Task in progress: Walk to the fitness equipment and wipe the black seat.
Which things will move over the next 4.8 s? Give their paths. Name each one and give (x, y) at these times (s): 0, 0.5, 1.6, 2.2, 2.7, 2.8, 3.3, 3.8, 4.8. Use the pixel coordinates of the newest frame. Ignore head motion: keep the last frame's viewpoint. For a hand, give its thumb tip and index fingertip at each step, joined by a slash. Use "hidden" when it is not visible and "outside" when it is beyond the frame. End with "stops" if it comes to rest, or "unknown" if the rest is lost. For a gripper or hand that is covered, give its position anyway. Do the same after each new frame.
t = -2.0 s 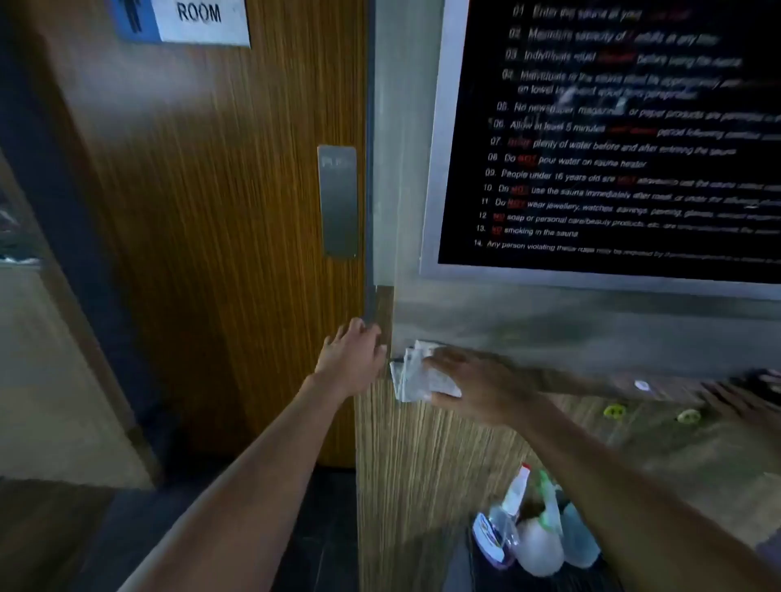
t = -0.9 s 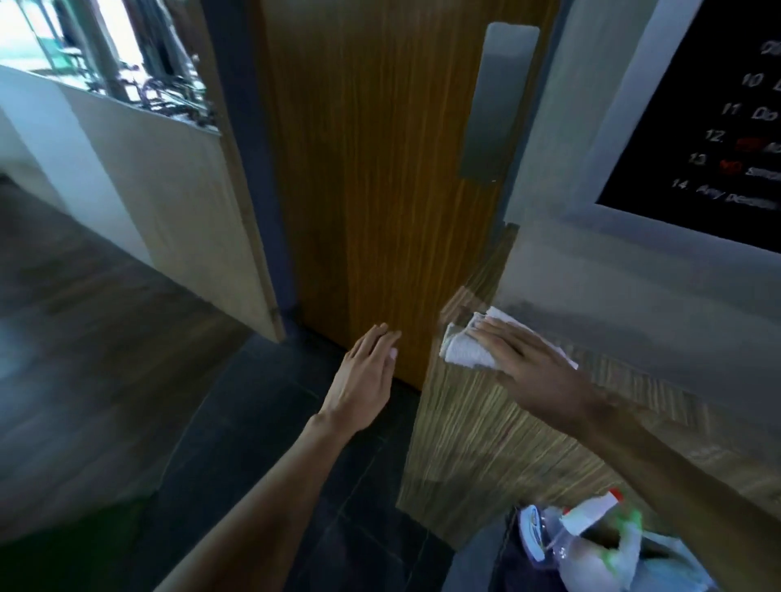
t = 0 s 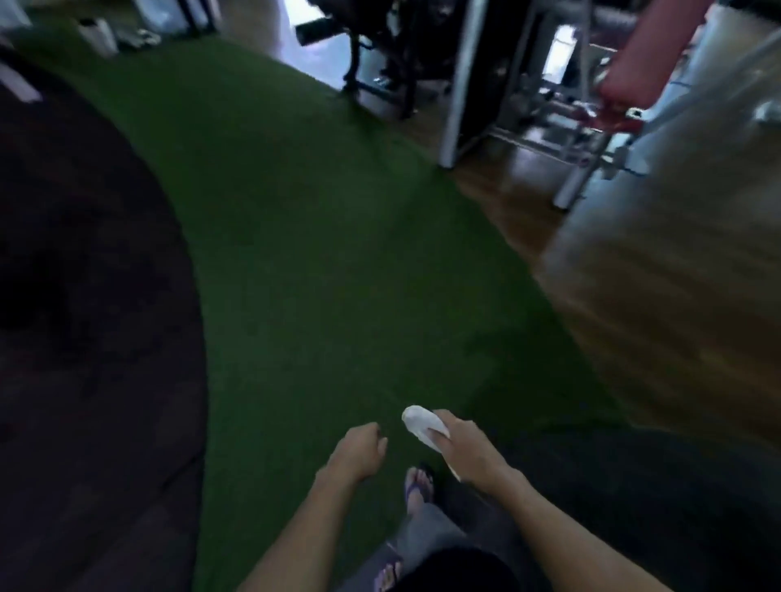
white folded cloth: (425, 426) (266, 298) (81, 126) outside outside outside outside outside outside
left hand: (382, 439)/(375, 444) (240, 323)/(241, 334) (61, 142)/(66, 150) outside outside outside outside outside outside
right hand: (429, 432)/(432, 430) (266, 295)/(277, 300) (74, 120)/(88, 129) outside/(0, 76) outside outside outside outside outside

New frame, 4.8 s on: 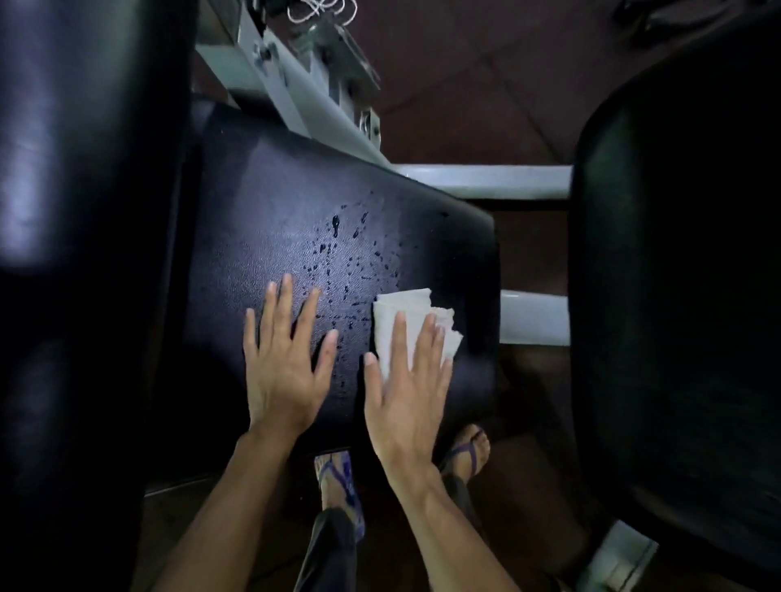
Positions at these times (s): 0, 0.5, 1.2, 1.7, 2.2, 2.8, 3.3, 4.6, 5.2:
white folded cloth: (411, 327) (477, 264) (472, 254) (444, 363) (392, 302) (388, 247) (413, 311) (349, 356) (340, 252)
left hand: (331, 332)/(310, 291) (332, 328)/(309, 288) (329, 326)/(310, 288) (322, 324)/(310, 288) (321, 326)/(309, 287) (322, 324)/(310, 286) (322, 324)/(308, 284) (367, 410)/(362, 361) (386, 286)/(361, 247)
right hand: (372, 354)/(406, 314) (455, 270)/(484, 260) (455, 258)/(481, 246) (434, 380)/(451, 341) (377, 330)/(395, 288) (374, 263)/(396, 230) (405, 317)/(426, 279) (432, 331)/(442, 295) (425, 332)/(442, 295)

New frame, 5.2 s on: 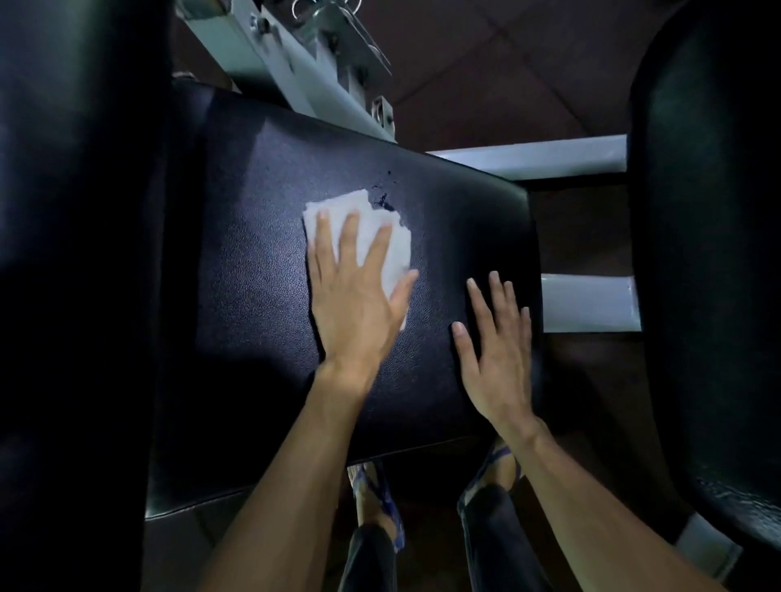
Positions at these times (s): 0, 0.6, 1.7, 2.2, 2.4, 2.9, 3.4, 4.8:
white folded cloth: (359, 239) (321, 165) (434, 297) (442, 313) (451, 330) (480, 195) (511, 291) outside
left hand: (412, 273)/(382, 233) (373, 181)/(339, 149) (470, 330)/(459, 291) (379, 308)/(361, 265) (380, 309)/(361, 262) (380, 308)/(361, 260) (381, 308)/(361, 259) outside/(442, 580)
right hand: (460, 322)/(475, 281) (461, 322)/(475, 282) (497, 316)/(497, 281) (415, 315)/(434, 287) (422, 356)/(450, 316) (464, 190)/(492, 181) (496, 293)/(525, 267) outside/(560, 572)

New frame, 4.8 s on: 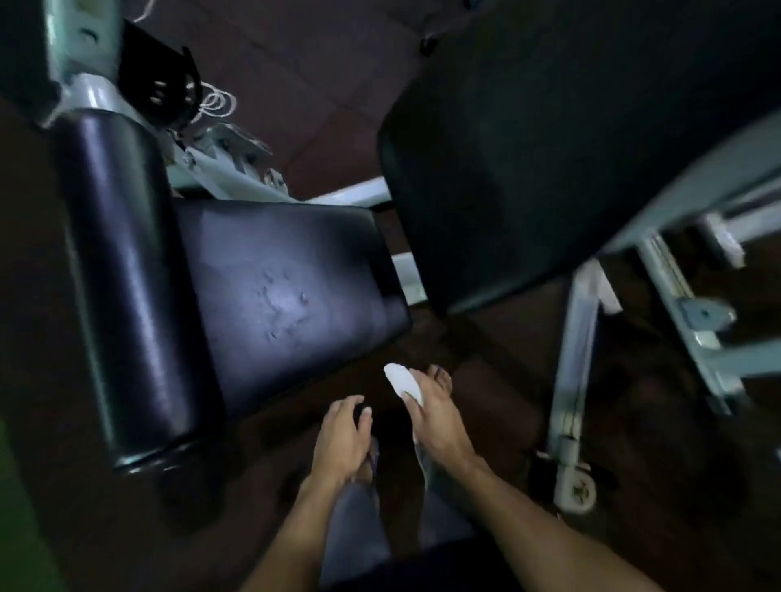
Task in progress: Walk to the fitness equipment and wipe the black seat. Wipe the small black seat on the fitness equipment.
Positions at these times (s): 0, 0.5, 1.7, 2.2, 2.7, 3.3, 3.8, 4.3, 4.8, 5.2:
white folded cloth: (404, 383) outside outside outside outside outside outside outside outside outside
left hand: (367, 409)/(361, 397) (481, 552)/(474, 536) outside outside outside outside outside outside outside outside
right hand: (407, 395)/(410, 372) outside/(534, 573) outside outside outside outside outside outside outside outside

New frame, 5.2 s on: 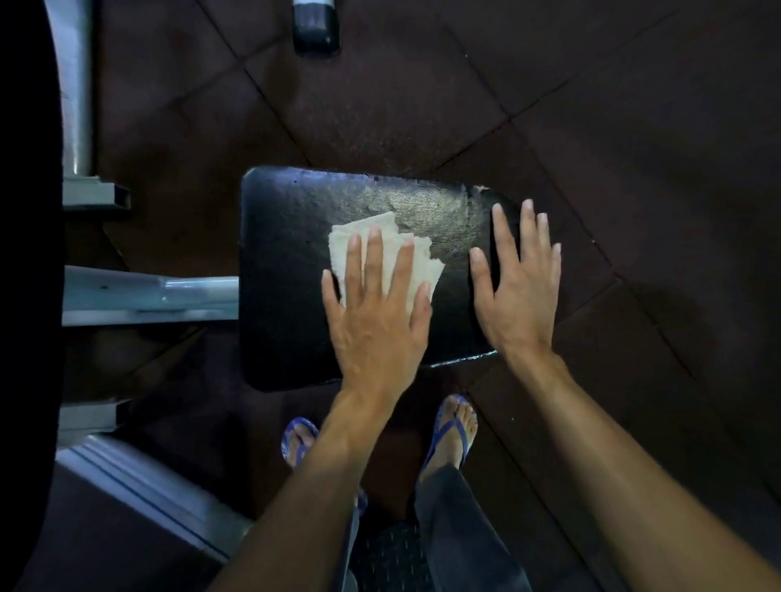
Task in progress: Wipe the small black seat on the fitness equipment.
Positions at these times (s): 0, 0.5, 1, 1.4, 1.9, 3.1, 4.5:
white folded cloth: (381, 259) (358, 206) (296, 197) (313, 265) (416, 267) (406, 295) outside
left hand: (416, 289)/(397, 247) (400, 226)/(378, 189) (340, 199)/(326, 170) (339, 291)/(331, 250) (455, 297)/(442, 252) (331, 275)/(309, 227) outside/(577, 573)
right hand: (479, 248)/(502, 208) (481, 249)/(505, 208) (481, 250)/(506, 208) (484, 251)/(507, 211) (490, 251)/(505, 213) (392, 323)/(386, 272) outside

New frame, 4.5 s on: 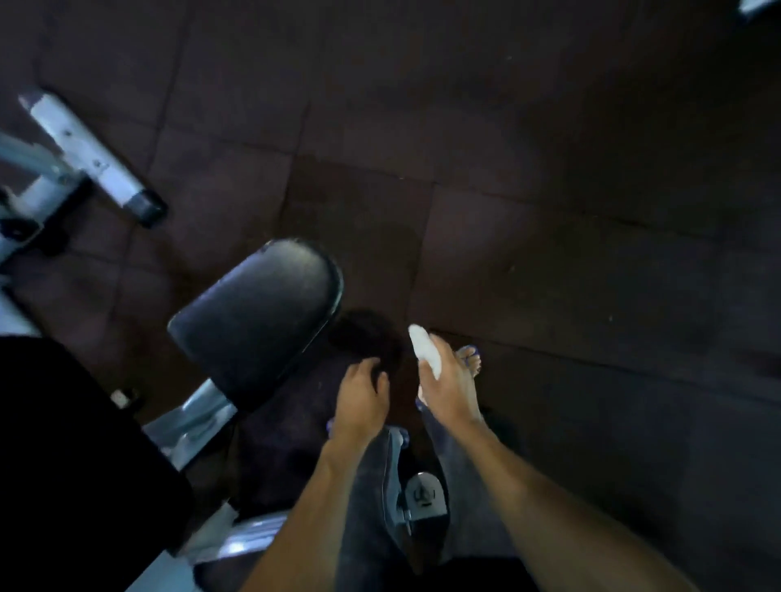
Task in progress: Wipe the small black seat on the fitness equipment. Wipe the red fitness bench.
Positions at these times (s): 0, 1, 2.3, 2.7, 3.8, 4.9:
white folded cloth: (425, 350) outside outside outside outside outside
left hand: (382, 375)/(377, 361) outside outside stops
right hand: (422, 360)/(429, 335) outside outside outside outside outside

